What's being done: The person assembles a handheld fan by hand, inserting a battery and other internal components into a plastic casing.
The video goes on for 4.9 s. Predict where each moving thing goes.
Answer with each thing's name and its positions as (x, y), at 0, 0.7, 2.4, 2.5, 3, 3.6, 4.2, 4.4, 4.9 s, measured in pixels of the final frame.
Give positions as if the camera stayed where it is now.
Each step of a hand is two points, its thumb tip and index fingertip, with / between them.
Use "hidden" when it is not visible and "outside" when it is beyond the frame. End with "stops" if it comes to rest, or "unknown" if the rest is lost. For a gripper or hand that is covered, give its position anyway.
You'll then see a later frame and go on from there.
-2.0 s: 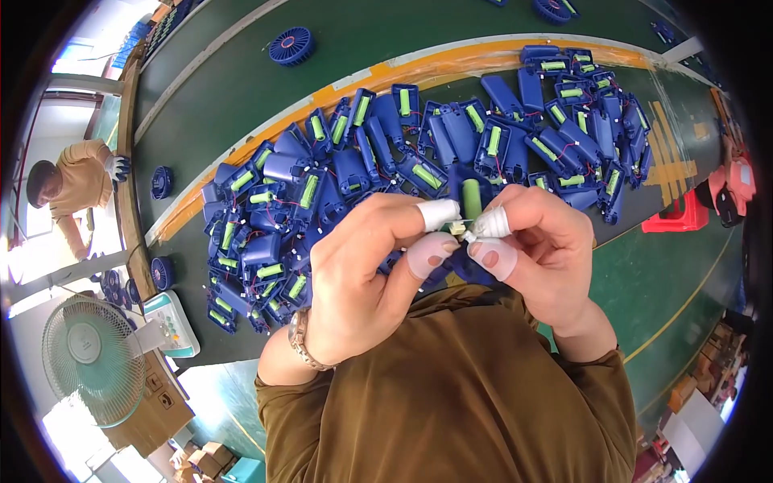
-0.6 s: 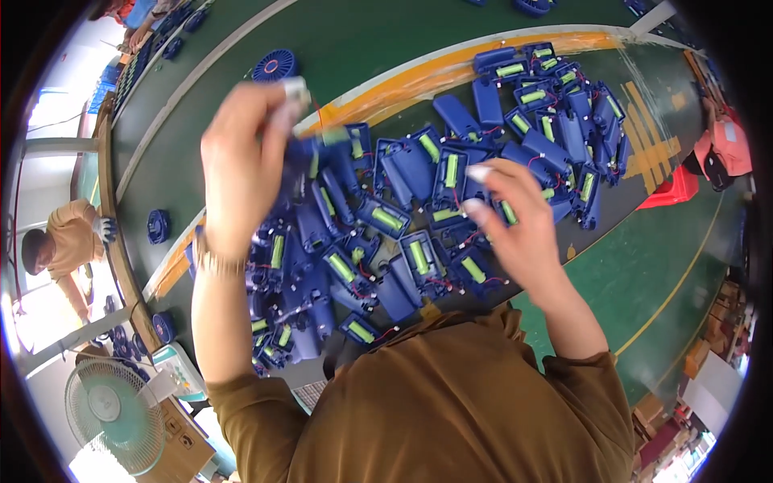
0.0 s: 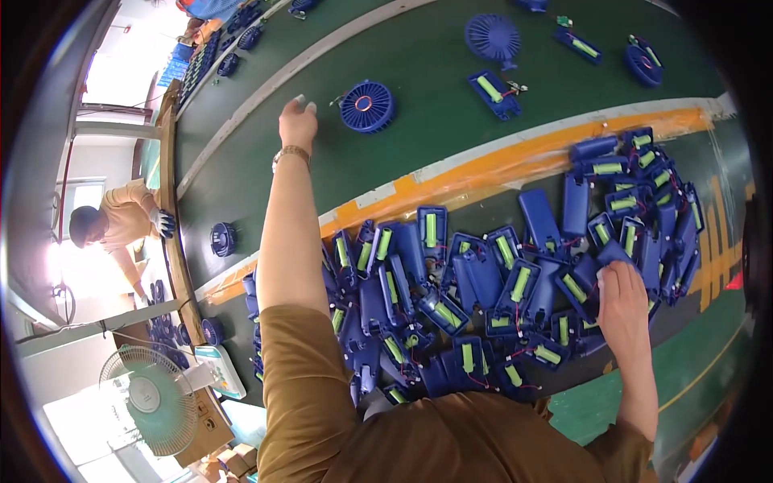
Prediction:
blue round fan head with circuit board: (366, 106) (300, 174) hidden hidden (477, 397) (483, 411) (349, 168) (392, 58) (392, 58)
blue casing with green battery: hidden (433, 444) hidden hidden outside outside (336, 247) (394, 83) (394, 83)
left hand: (351, 91)/(348, 82) (228, 233)/(219, 218) outside outside outside outside (305, 261)/(302, 245) (446, 232)/(452, 211) (528, 305)/(540, 275)
right hand: (602, 299)/(602, 284) (450, 449)/(448, 442) outside outside outside outside (514, 419)/(545, 387) (508, 397)/(536, 358) (638, 334)/(663, 317)

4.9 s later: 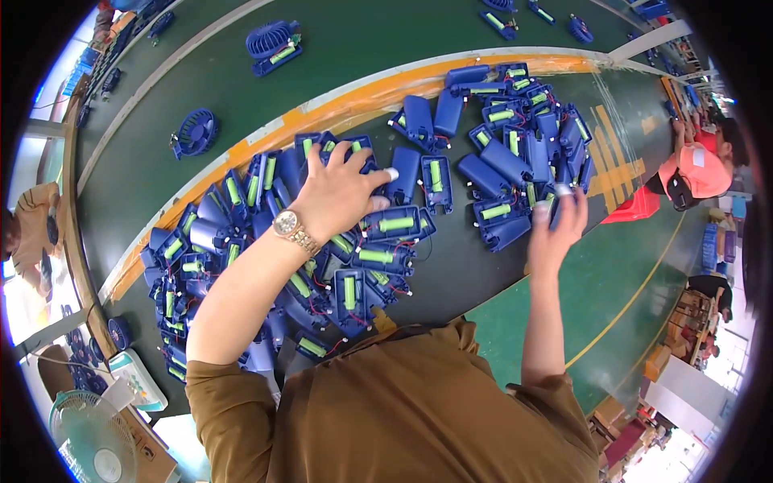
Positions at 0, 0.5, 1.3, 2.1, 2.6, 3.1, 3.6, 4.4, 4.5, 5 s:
pile of blue battery casings: (368, 217) (421, 176) (403, 182) (354, 199) (302, 248) (325, 264) (316, 285) (292, 303) (285, 303) (265, 323)
blue casing with green battery: hidden hidden hidden hidden hidden hidden (437, 308) (446, 317) (458, 318) (254, 293)
left hand: (394, 195)/(401, 168) (532, 94)/(532, 74) (496, 110)/(485, 83) (425, 131)/(413, 109) (350, 155)/(322, 159) (374, 175)/(364, 148) (347, 358)/(344, 342) (320, 403)/(302, 395) (313, 401)/(294, 394) (292, 399)/(273, 401)
right hand: (521, 221)/(542, 200) (508, 205)/(519, 186) (530, 175)/(529, 164) (462, 93)/(461, 81) (398, 148)/(390, 134) (536, 246)/(547, 221) (436, 313)/(457, 285) (450, 350)/(457, 327) (458, 349)/(469, 325) (287, 361)/(263, 343)

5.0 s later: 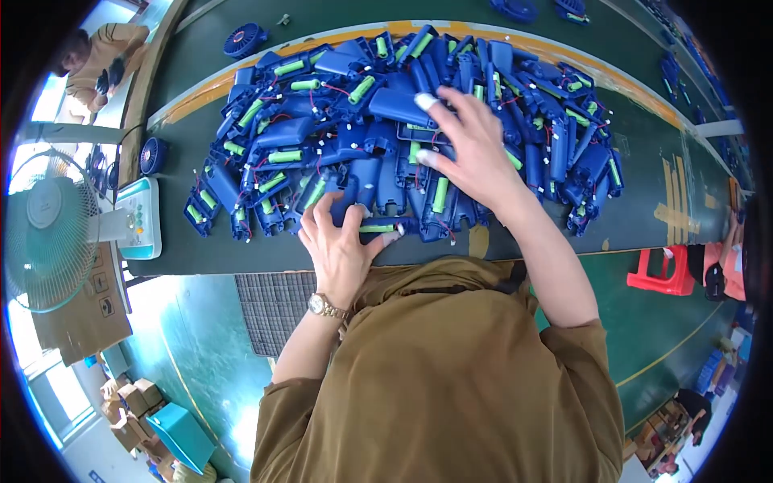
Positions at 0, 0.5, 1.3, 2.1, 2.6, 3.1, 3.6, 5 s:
pile of blue battery casings: (399, 139) (394, 128) (343, 139) (319, 138) (423, 139) stops
blue round fan head with circuit board: (513, 6) (513, 6) (513, 6) (513, 6) (513, 6) (591, 7) (594, 10) outside
blue round fan head with circuit board: (245, 40) (245, 40) (245, 40) (245, 40) (245, 40) (245, 40) (307, 29) (310, 86)
blue casing with green battery: (384, 226) (529, 128) (468, 113) (468, 113) (468, 113) hidden hidden hidden
left hand: (381, 242)/(361, 229) (503, 151)/(485, 126) (301, 187)/(270, 174) (191, 148)/(162, 141) outside outside outside outside
right hand: (439, 161)/(440, 112) (483, 237)/(512, 187) (381, 242)/(367, 226) (341, 290)/(325, 283) (530, 121)/(524, 108) (595, 24)/(597, 24) (583, 23)/(595, 22) (640, 48)/(647, 41)

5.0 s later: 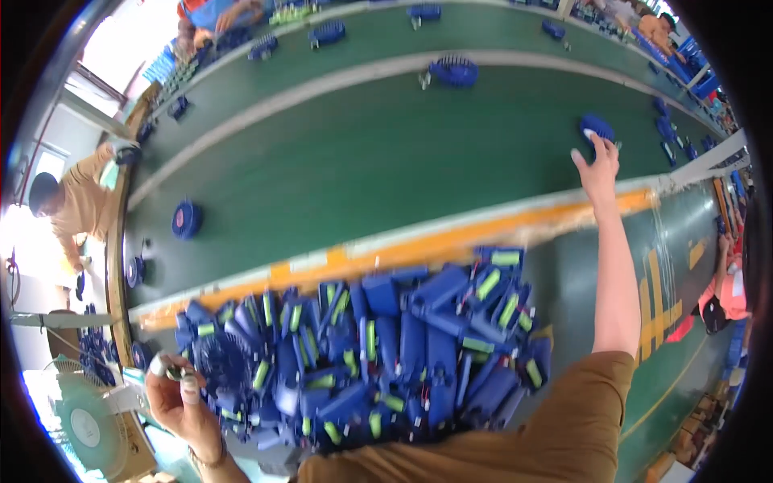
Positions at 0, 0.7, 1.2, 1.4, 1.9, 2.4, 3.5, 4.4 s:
blue round fan head with circuit board: (223, 360) (229, 434) (215, 461) (220, 464) outside outside (152, 410) (130, 475)
blue casing with green battery: hidden hidden (234, 421) outside outside outside (130, 415) outside
blue round fan head with circuit board: (186, 219) (186, 219) (186, 219) (186, 219) (186, 219) (186, 219) (186, 219) (163, 400)
left hand: (187, 388)/(164, 369) outside/(173, 476) outside outside outside outside (156, 285)/(154, 269) (118, 411)/(118, 384)
right hand: (581, 165)/(592, 144) (365, 376)/(373, 352) (308, 366)/(304, 346) (252, 474)/(245, 455) outside outside (187, 359)/(187, 357) (372, 417)/(372, 395)

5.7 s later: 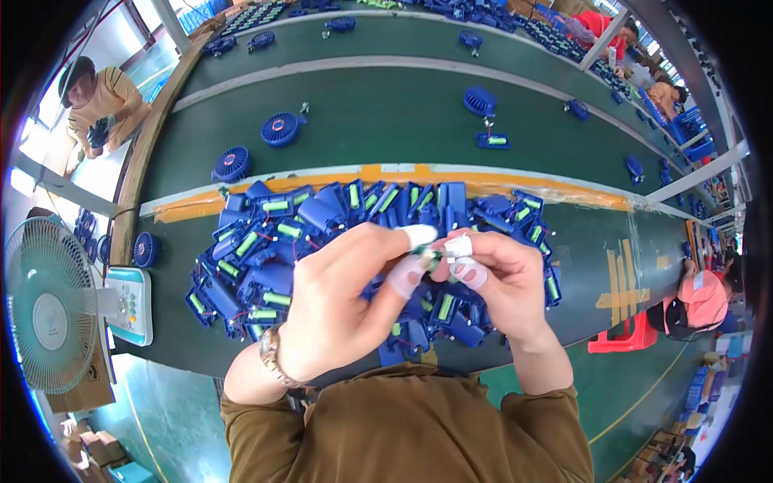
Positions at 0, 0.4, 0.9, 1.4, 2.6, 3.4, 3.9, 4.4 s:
blue round fan head with circuit board: (411, 308) (410, 309) (394, 326) (394, 307) (441, 285) (540, 138) stops
blue casing with green battery: (444, 307) (442, 306) (427, 310) (416, 263) (435, 258) (546, 166) stops
blue round fan head with circuit board: (280, 129) (280, 129) (280, 129) (280, 129) (280, 129) (379, 132) (385, 140) (412, 226)
left hand: (406, 270)/(415, 247) (407, 284)/(425, 267) (393, 299)/(404, 278) (390, 296)/(393, 283) (406, 305)/(400, 301) (408, 111)/(407, 105) (363, 134)/(362, 125) (398, 212)/(396, 193)
right hand: (459, 281)/(446, 248) (441, 292)/(451, 272) (432, 312)/(431, 301) (422, 297)/(432, 286) (420, 308)/(430, 297) (516, 148)/(518, 140) (554, 250)/(557, 242) (550, 250)/(551, 244)

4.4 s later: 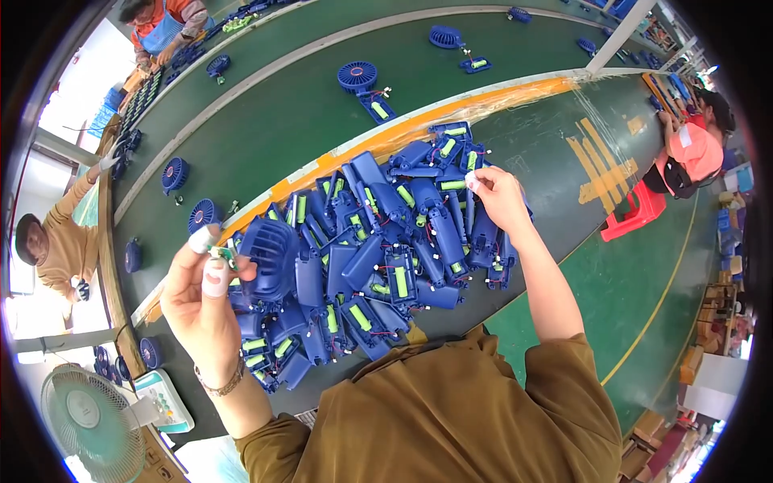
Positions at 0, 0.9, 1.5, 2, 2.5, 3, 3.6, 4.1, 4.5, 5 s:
blue round fan head with circuit board: (268, 257) (298, 352) (300, 329) (292, 316) (280, 325) (268, 337) (258, 342) (280, 357) (297, 358) (288, 191)
blue casing with green battery: (483, 235) (346, 308) (340, 307) (323, 290) (310, 301) (300, 318) (303, 345) (316, 336) (314, 293) (332, 146)
left hand: (217, 270)/(215, 250) (315, 301)/(310, 279) (310, 303)/(301, 291) (297, 284)/(290, 263) (291, 297)/(278, 286) (284, 307)/(268, 295) (244, 300)/(229, 287) (289, 338)/(276, 306) (304, 336)/(289, 331) (247, 172)/(248, 159)
right hand: (478, 180)/(477, 173) (348, 298)/(352, 290) (330, 293)/(343, 287) (324, 288)/(324, 275) (310, 299)/(306, 281) (297, 311)/(297, 295) (296, 332)/(289, 315) (313, 329)/(312, 314) (320, 332)/(328, 321) (318, 128)/(318, 130)

